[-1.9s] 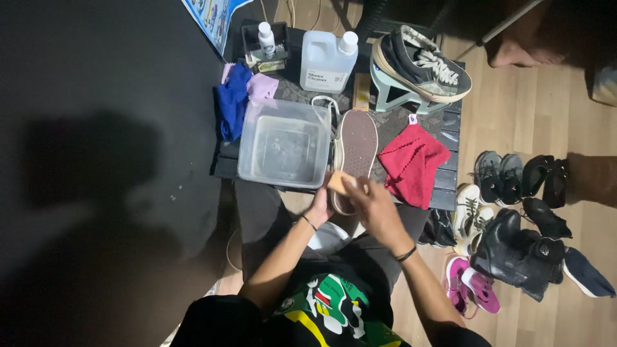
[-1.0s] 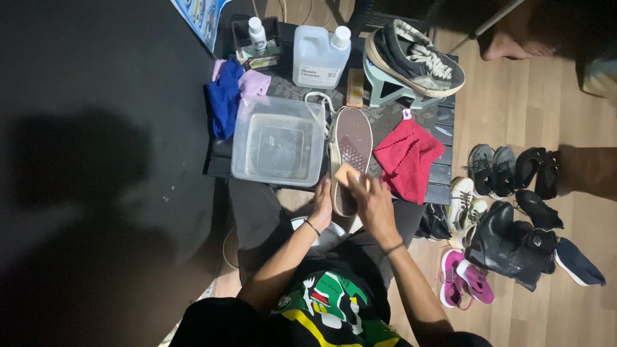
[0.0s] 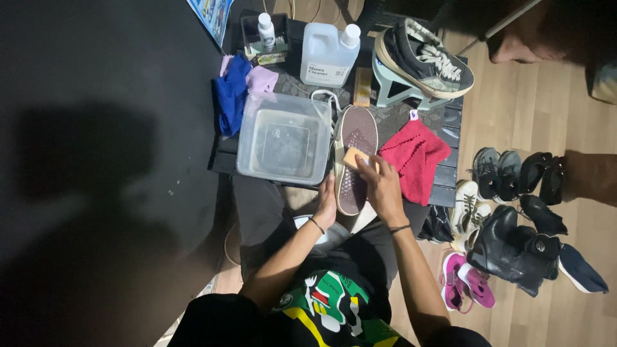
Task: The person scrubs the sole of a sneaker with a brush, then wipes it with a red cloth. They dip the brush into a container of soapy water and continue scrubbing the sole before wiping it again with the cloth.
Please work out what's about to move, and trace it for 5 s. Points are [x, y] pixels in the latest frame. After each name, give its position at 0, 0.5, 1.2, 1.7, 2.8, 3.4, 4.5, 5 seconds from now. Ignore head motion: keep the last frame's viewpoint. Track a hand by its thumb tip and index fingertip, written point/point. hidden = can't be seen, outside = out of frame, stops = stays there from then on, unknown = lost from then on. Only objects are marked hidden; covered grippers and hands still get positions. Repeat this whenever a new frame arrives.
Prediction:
wooden scrub brush: [357, 160] [349, 200] [350, 202] [351, 199] [361, 169] [377, 171] [379, 165] [366, 162]
left hand: [336, 173]/[340, 171] [332, 173]/[341, 176] [328, 176]/[334, 179] [330, 174]/[340, 175] [355, 216]/[339, 176] [367, 207]/[345, 168] [359, 202]/[343, 161] [346, 208]/[340, 173]
right hand: [363, 174]/[355, 159] [361, 213]/[348, 198] [363, 218]/[348, 202] [364, 213]/[349, 199] [359, 186]/[365, 164] [378, 168]/[383, 154] [371, 173]/[390, 156] [360, 173]/[370, 150]

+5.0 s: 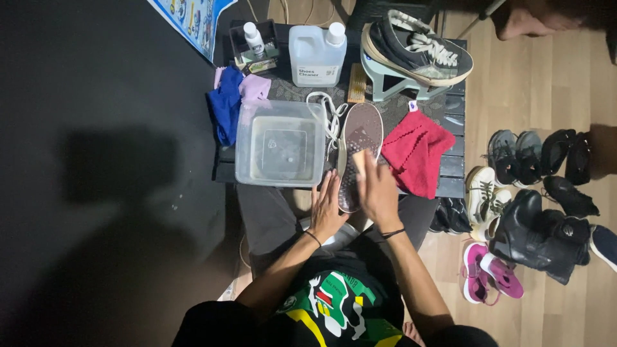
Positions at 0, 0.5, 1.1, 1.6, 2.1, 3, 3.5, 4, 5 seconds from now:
wooden scrub brush: [362, 163] [356, 179] [360, 197] [351, 212] [351, 198] [356, 214] [352, 208] [367, 175] [352, 206]
right hand: [358, 175]/[365, 151] [354, 190]/[353, 167] [361, 206]/[354, 187] [350, 226]/[344, 205] [349, 209]/[347, 187] [357, 226]/[350, 209] [349, 222]/[345, 200] [363, 186]/[368, 165] [351, 220]/[347, 197]

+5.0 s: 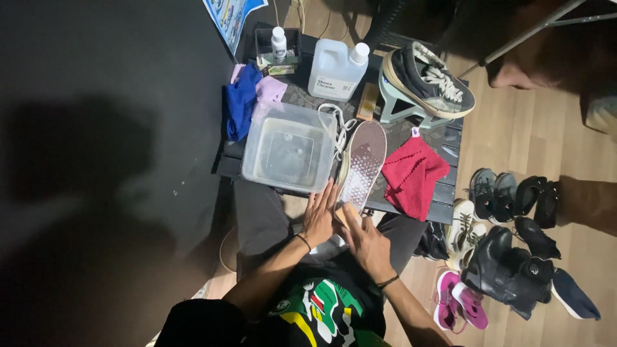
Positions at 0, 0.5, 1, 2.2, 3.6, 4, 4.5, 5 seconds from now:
wooden scrub brush: [348, 216] [358, 192] [357, 185] [349, 217] [345, 227] [363, 189] [369, 200] [355, 224]
right hand: [345, 230]/[344, 207] [356, 203]/[360, 182] [353, 195]/[356, 175] [346, 229]/[349, 209] [340, 240]/[342, 219] [357, 198]/[365, 180] [365, 210]/[369, 190] [350, 238]/[354, 215]

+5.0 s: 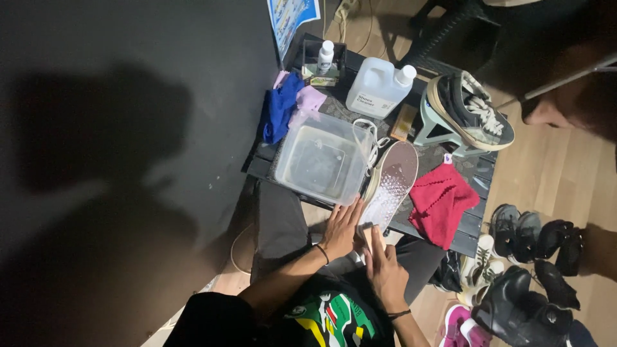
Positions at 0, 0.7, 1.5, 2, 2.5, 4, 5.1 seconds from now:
wooden scrub brush: [373, 238] [368, 234] [364, 233] [391, 199] [393, 215] [382, 202] [377, 219]
left hand: [356, 233]/[362, 200] [355, 230]/[358, 199] [359, 234]/[359, 200] [364, 240]/[361, 199] stops
right hand: [366, 251]/[373, 229] [362, 247]/[373, 224] [359, 246]/[360, 225] [384, 208]/[393, 190] [387, 225]/[395, 207] [376, 210]/[378, 192] [373, 233]/[375, 212]

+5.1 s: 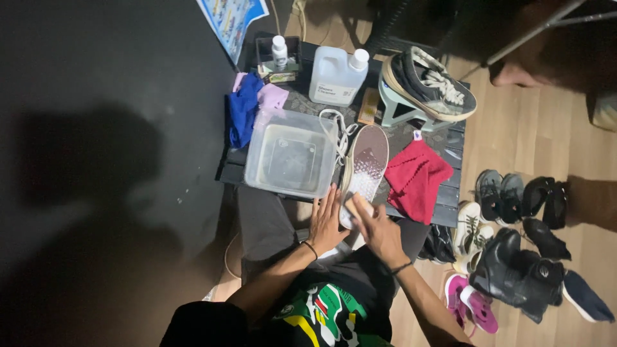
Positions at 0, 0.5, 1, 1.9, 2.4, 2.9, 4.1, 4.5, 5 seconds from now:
wooden scrub brush: [358, 207] [370, 190] [353, 209] [367, 183] [352, 219] [347, 204] [372, 185] [347, 232] [356, 204]
right hand: [357, 222]/[355, 200] [367, 203]/[367, 183] [351, 220]/[348, 201] [367, 194]/[361, 176] [353, 230]/[345, 215] [348, 219]/[342, 201] [369, 196]/[368, 177] [347, 243]/[339, 229] [355, 215]/[350, 198]

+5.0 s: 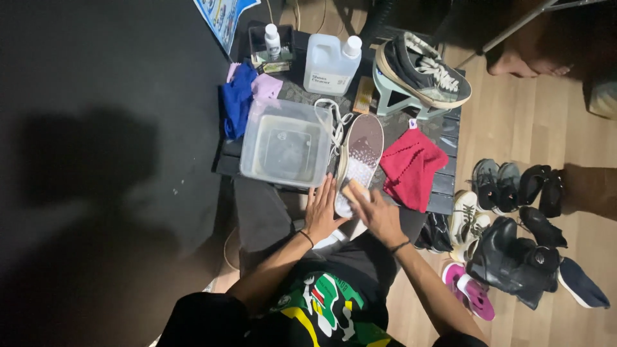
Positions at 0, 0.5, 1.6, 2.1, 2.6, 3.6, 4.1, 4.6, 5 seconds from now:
wooden scrub brush: [356, 194] [356, 168] [351, 205] [372, 173] [374, 180] [356, 190] [358, 164] [348, 201] [357, 184]
right hand: [354, 205]/[349, 188] [353, 178]/[349, 161] [351, 218]/[345, 200] [369, 184]/[367, 166] [370, 190]/[367, 173] [354, 203]/[351, 184] [355, 176]/[352, 157] [348, 213]/[343, 199] [354, 197]/[351, 179]

